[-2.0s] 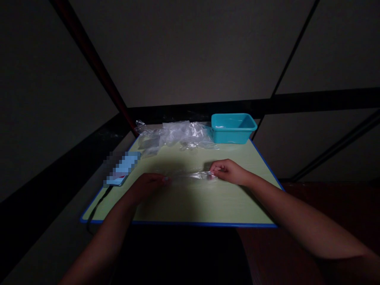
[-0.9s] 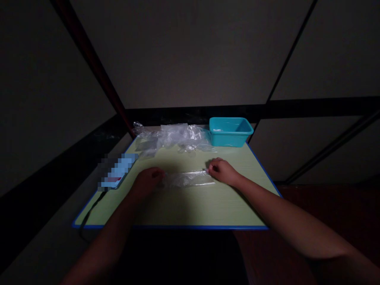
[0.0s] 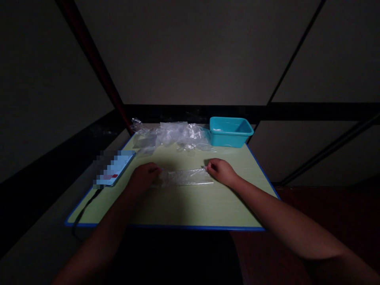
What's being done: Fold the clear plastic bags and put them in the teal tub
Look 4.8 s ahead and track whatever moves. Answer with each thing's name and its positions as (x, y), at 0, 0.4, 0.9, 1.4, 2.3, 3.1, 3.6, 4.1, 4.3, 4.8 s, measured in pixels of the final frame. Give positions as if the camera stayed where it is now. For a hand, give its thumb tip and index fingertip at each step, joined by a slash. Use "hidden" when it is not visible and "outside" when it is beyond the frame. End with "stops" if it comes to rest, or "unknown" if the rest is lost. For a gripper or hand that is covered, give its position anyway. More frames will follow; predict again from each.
left hand: (160, 170)/(159, 174) (161, 169)/(159, 174) (160, 165)/(157, 162) (211, 196)/(203, 174) (192, 183)/(187, 169) (185, 181)/(183, 169) (187, 181)/(186, 166) (184, 180)/(184, 165) (183, 181)/(184, 167) (169, 173)/(167, 171)

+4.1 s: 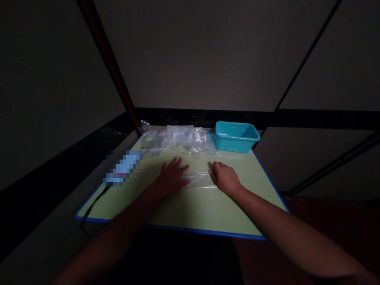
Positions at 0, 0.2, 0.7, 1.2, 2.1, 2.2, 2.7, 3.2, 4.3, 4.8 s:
clear plastic bag: (188, 180) (189, 180) (191, 181) (191, 181) (190, 179) (190, 180) (191, 178) (186, 177) (188, 179) (180, 177)
left hand: (188, 182)/(189, 168) (188, 183)/(189, 169) (174, 174)/(172, 172) (172, 175)/(170, 173) (172, 168)/(171, 169) (173, 168)/(172, 169) (196, 183)/(194, 169) (210, 194)/(204, 175) (185, 192)/(184, 176) (157, 182)/(158, 178)
right hand: (211, 172)/(214, 169) (212, 172)/(214, 170) (211, 173)/(211, 173) (211, 174)/(212, 173) (211, 172)/(212, 173) (210, 172)/(213, 173) (210, 171)/(211, 166) (210, 171)/(208, 163) (202, 185)/(199, 169) (183, 172)/(186, 159)

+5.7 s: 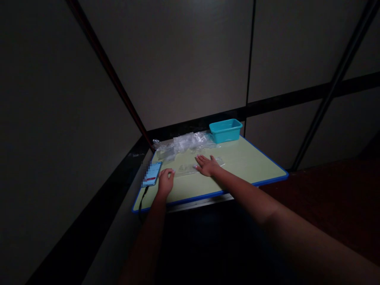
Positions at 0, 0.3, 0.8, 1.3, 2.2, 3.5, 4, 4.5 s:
left hand: (173, 172)/(175, 173) (198, 175)/(195, 165) (209, 163)/(199, 157) (201, 172)/(197, 166) unknown

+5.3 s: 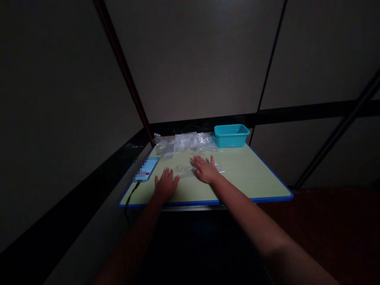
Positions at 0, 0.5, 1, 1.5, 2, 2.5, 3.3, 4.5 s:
left hand: (178, 176)/(173, 170) (179, 177)/(175, 172) (180, 178)/(175, 172) (188, 174)/(184, 166) (191, 174)/(187, 167) (191, 173)/(186, 166) (217, 166)/(209, 161) (184, 169)/(171, 167)
right hand: (195, 169)/(191, 160) (189, 174)/(186, 167) (189, 175)/(184, 170) (189, 177)/(184, 172) (191, 174)/(188, 166) (196, 171)/(195, 163) (210, 169)/(209, 159) (211, 167)/(210, 158)

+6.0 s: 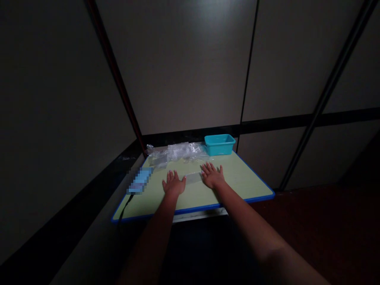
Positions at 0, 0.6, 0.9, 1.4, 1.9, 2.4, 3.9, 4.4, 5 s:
clear plastic bag: (191, 179) (187, 178) (191, 179) (193, 178) (181, 177) (183, 180) stops
left hand: (184, 176)/(175, 171) (181, 177)/(174, 171) (181, 177)/(174, 171) (181, 177)/(174, 171) (174, 178)/(169, 170) (176, 189)/(177, 178) (160, 184)/(159, 181) (167, 175)/(166, 172) (167, 179)/(165, 178)
right hand: (202, 172)/(203, 164) (186, 177)/(186, 170) (198, 174)/(198, 167) (203, 172)/(203, 164) (182, 180)/(179, 170) (188, 174)/(185, 164) (190, 174)/(187, 169) (189, 172)/(188, 172) (190, 171)/(190, 172)

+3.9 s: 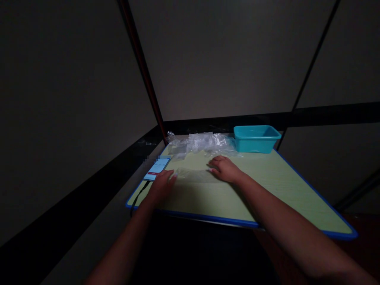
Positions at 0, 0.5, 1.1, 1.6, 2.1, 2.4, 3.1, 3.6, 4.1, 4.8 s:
left hand: (175, 175)/(176, 171) (184, 166)/(183, 163) (184, 171)/(181, 170) (185, 168)/(183, 170) (181, 168)/(184, 166) (181, 167)/(184, 164) (181, 170)/(184, 169) (181, 170)/(182, 168) (179, 169)/(182, 165) (179, 168)/(180, 162)

